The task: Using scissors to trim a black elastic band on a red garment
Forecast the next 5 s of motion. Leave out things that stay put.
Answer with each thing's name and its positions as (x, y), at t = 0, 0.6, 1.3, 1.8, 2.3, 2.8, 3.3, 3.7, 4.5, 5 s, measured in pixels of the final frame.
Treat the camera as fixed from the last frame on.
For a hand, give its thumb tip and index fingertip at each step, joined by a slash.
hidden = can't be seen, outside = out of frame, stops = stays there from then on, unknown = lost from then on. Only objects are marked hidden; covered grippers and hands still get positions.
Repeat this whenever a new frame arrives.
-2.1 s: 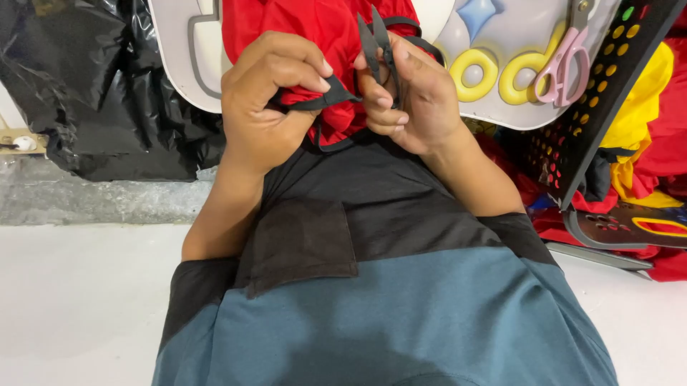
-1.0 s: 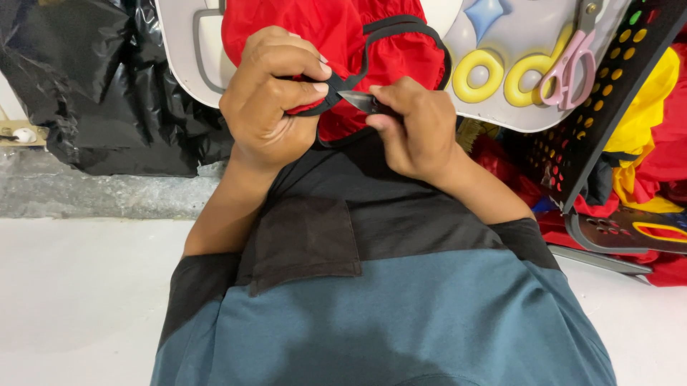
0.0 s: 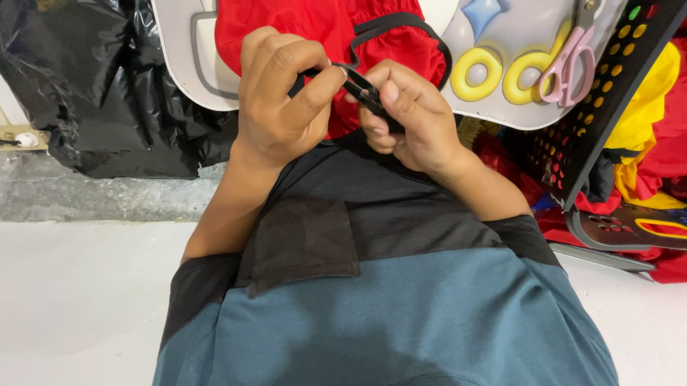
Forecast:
red garment with black elastic trim: (333, 43) (332, 43) (331, 43) (333, 43) (344, 51) (342, 48) (341, 48) (343, 30) (375, 24) (346, 20)
black thread snips: (368, 94) (377, 85) (370, 93) (389, 73) (389, 67) (371, 82) (373, 82) (383, 93) (364, 65) (373, 63)
left hand: (317, 57)/(338, 70) (309, 58)/(324, 64) (321, 61)/(321, 71) (338, 74)/(331, 72) (328, 87)/(342, 92) (327, 81)/(339, 94) (331, 79)/(344, 89) (321, 56)/(323, 58) (336, 81)/(326, 79) (347, 76)/(338, 72)
right hand: (387, 86)/(364, 100) (393, 93)/(373, 84) (369, 116)/(382, 79) (396, 92)/(393, 59) (364, 76)/(371, 82) (371, 97)/(375, 63) (369, 94)/(376, 66) (368, 107)/(388, 68) (355, 78)/(364, 42) (367, 79)/(374, 43)

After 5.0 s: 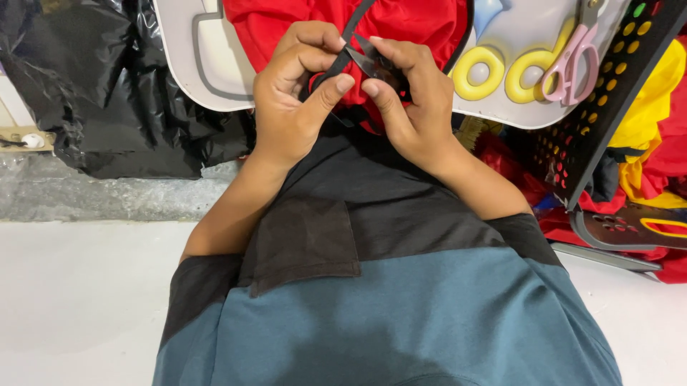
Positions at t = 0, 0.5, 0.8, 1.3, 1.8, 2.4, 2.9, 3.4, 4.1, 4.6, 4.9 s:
red garment with black elastic trim: (349, 21) (354, 26) (355, 28) (354, 28) (359, 25) (350, 30) (340, 30) (338, 38) (332, 26) (320, 30) (312, 27)
black thread snips: (376, 64) (366, 81) (366, 84) (371, 80) (380, 68) (381, 62) (373, 67) (401, 65) (404, 43) (424, 68) (410, 58)
left hand: (350, 77)/(341, 73) (353, 87)/(347, 76) (358, 91)/(352, 75) (328, 70)/(335, 62) (326, 73)/(335, 69) (308, 59)/(317, 49) (319, 68)/(304, 40) (327, 81)/(311, 43) (293, 74)/(299, 86) (265, 65)/(243, 25) (256, 79)/(239, 70)
right hand: (369, 80)/(376, 44) (361, 101)/(373, 62) (364, 98)/(374, 68) (358, 99)/(386, 52) (365, 90)/(384, 50) (370, 82)/(383, 47) (365, 85)/(380, 53) (410, 60)/(402, 38) (354, 49)/(369, 13) (406, 49)/(405, 56) (394, 51)/(394, 54)

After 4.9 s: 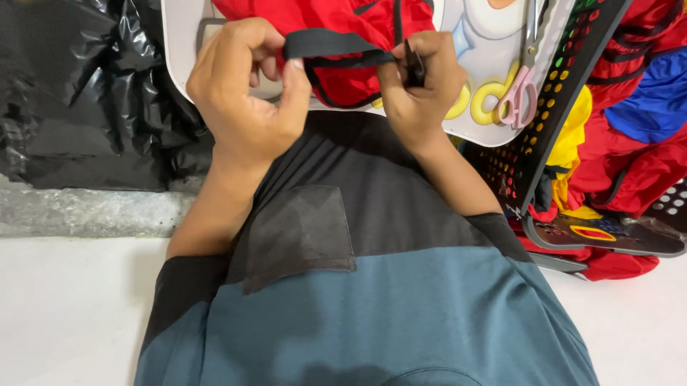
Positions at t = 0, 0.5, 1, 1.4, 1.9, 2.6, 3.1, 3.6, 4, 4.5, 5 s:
red garment with black elastic trim: (341, 27) (342, 37) (347, 33) (362, 32) (356, 31) (348, 20) (349, 12) (346, 14) stops
black thread snips: (413, 66) (397, 69) (385, 72) (402, 70) (388, 60) (401, 48) (359, 94) (354, 60) (353, 62) (362, 59) (376, 74)
left hand: (294, 62)/(282, 51) (313, 57)/(320, 79) (346, 61)/(314, 1) (345, 54)/(336, 49) (345, 64)/(337, 51) (357, 81)/(352, 43) (347, 63)/(335, 19) (338, 68)/(334, 24) (334, 69)/(334, 26) (324, 47)/(317, 20) (318, 46)/(315, 18)
right hand: (398, 61)/(402, 61) (384, 71)/(392, 71) (366, 72)/(376, 72) (346, 88)/(390, 67) (370, 60)/(371, 69) (386, 50)/(385, 47) (355, 108)/(364, 73) (353, 73)/(364, 42) (355, 70)/(362, 52) (355, 70)/(366, 46) (346, 79)/(366, 61)

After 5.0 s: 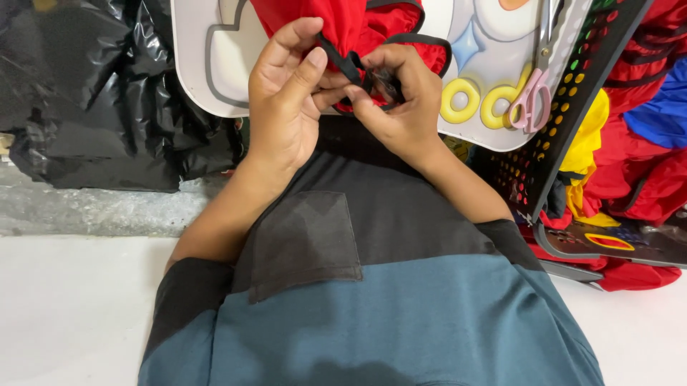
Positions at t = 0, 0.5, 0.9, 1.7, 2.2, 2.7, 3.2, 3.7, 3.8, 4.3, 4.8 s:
red garment with black elastic trim: (352, 27) (353, 30) (363, 35) stops
black thread snips: (381, 81) (383, 96) (388, 119) (407, 98) (397, 96) (383, 91) (404, 88) (377, 96) (377, 96) (381, 96) (407, 109)
left hand: (322, 54)/(320, 26) (328, 62)/(317, 41) (345, 76)/(333, 33) (378, 97)/(368, 69) (361, 80)/(353, 72) (361, 81)/(355, 76) (356, 85)/(354, 76) (355, 95)/(358, 79) (354, 95)/(358, 82) (359, 92)/(361, 82) (357, 87)/(360, 66)
right hand: (351, 86)/(371, 68) (371, 74)/(373, 59) (395, 71)/(387, 70) (376, 95)/(381, 73) (391, 111)/(400, 81) (378, 109)/(390, 81) (398, 105)/(403, 74) (372, 115)/(382, 84) (370, 116)/(382, 84) (373, 113)/(384, 87) (380, 91)/(386, 78)

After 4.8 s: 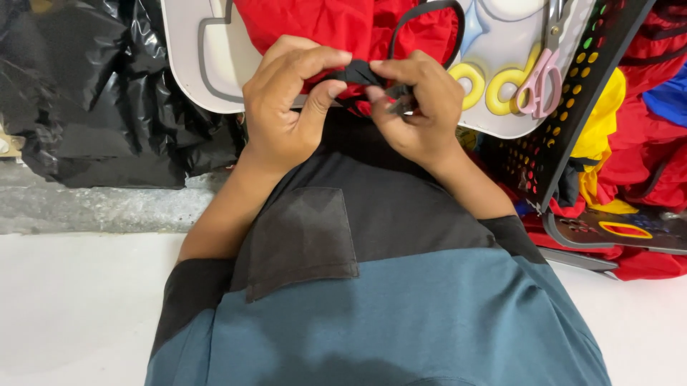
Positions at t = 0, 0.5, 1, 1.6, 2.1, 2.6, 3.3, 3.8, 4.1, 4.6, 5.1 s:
red garment with black elastic trim: (350, 30) (347, 39) (345, 39) (341, 41) (336, 41) (336, 43) (336, 48) stops
black thread snips: (401, 101) (421, 68) (368, 76) (391, 72) (393, 66) (375, 74) (360, 90) (360, 92) (360, 92) (382, 79) (358, 85)
left hand: (344, 81)/(347, 58) (328, 62)/(333, 76) (325, 61)/(326, 87) (320, 62)/(331, 82) (339, 83)/(344, 74) (341, 82)/(340, 86) (340, 95)/(339, 101) stops
right hand: (372, 82)/(378, 68) (388, 51)/(398, 41) (366, 89)/(376, 57) (390, 85)/(387, 52) (357, 75)/(367, 79) (382, 87)/(367, 59) (368, 98)/(362, 75) (366, 108)/(360, 76) (362, 108)/(360, 74) (384, 92)/(375, 64) (365, 97)/(359, 70)

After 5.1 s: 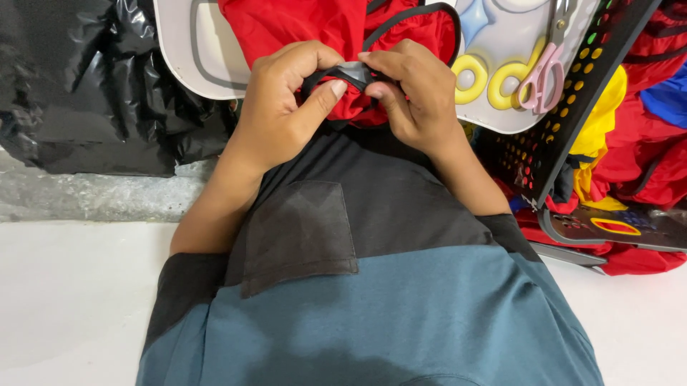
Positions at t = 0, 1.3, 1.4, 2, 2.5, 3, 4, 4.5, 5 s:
red garment with black elastic trim: (339, 34) outside outside (308, 4) (317, 23) (321, 20) (320, 30) (325, 18) (306, 20)
black thread snips: (363, 73) (376, 87) (366, 110) (386, 80) (397, 110) (405, 78) (435, 42) (371, 104) (383, 87)
left hand: (344, 80)/(342, 86) (295, 58)/(307, 91) (298, 30)/(311, 65) (321, 34)/(314, 20) (242, 37)/(236, 67) (330, 81)/(316, 102) (268, 62)/(271, 57) (320, 41)/(330, 54) (233, 19)/(251, 51)
right hand: (369, 86)/(364, 57) (377, 32)/(387, 36) (367, 61)/(377, 58) (379, 35)/(376, 17) (391, 44)/(392, 48) (391, 30)/(395, 38) (411, 20)/(409, 22) (358, 58)/(358, 39) (392, 32)/(411, 56)

